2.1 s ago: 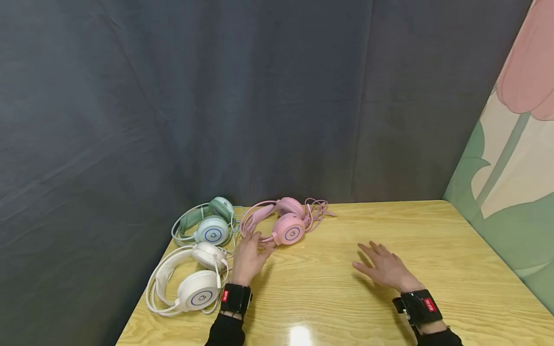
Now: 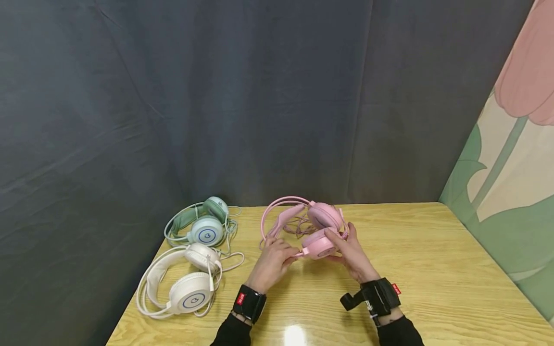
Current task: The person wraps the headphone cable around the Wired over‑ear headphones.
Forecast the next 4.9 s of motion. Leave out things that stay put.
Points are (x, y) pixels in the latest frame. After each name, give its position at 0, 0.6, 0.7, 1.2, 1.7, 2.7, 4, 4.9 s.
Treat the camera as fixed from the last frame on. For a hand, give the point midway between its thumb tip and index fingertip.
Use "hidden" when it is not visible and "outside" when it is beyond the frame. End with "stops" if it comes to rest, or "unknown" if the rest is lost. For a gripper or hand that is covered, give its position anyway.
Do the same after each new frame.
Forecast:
pink over-ear headphones with cable: (306, 228) (300, 232) (299, 234) (295, 237) (289, 235) (280, 218) (275, 215) (271, 216)
left hand: (304, 257) (271, 224) (275, 230) (271, 242) (257, 242) (252, 241) (254, 242) (250, 236)
right hand: (346, 227) (341, 226) (339, 227) (334, 230) (342, 222) (337, 220) (296, 246) (301, 241)

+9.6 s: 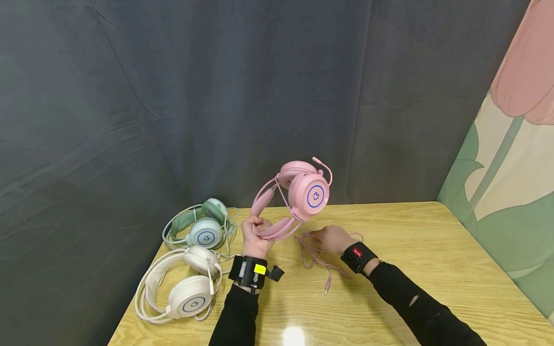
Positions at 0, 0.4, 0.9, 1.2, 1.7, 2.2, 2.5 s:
pink over-ear headphones with cable: (293, 197) (292, 198) (288, 201) (284, 203) (276, 207) (279, 212) (281, 216)
right hand: (317, 240) (313, 249) (318, 247) (319, 242) (319, 236) (310, 229) (319, 221)

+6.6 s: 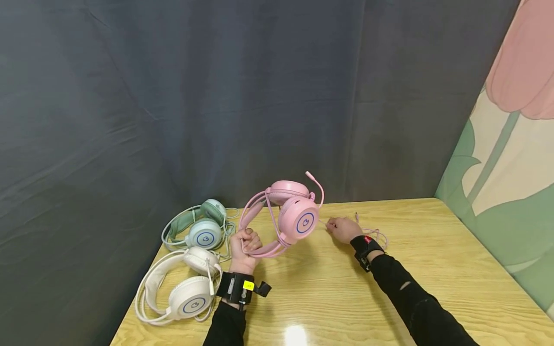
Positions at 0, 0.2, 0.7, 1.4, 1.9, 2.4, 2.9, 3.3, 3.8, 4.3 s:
pink over-ear headphones with cable: (281, 216) (279, 214) (279, 211) (277, 209) (273, 212) (268, 213) (267, 213) (268, 213) (270, 214) (277, 218)
left hand: (253, 238) (252, 238) (252, 236) (249, 236) (248, 237) (248, 238) (248, 236) (248, 233) (253, 230) (260, 226)
right hand: (335, 228) (327, 238) (311, 256) (313, 252) (312, 264) (312, 263) (312, 263) (316, 254) (306, 240) (313, 216)

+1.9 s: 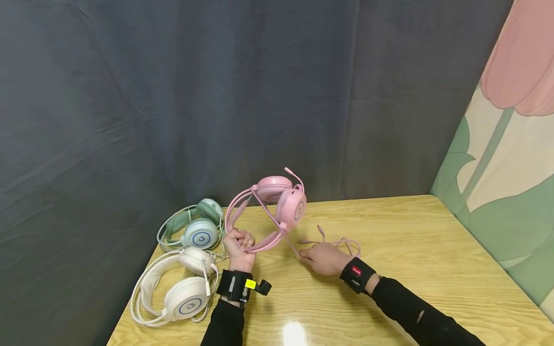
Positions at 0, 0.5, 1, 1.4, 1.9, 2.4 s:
left hand: (245, 237) (244, 238) (244, 235) (245, 232) (250, 230) (257, 225)
right hand: (309, 262) (309, 261) (309, 262) (312, 253) (303, 238) (309, 214)

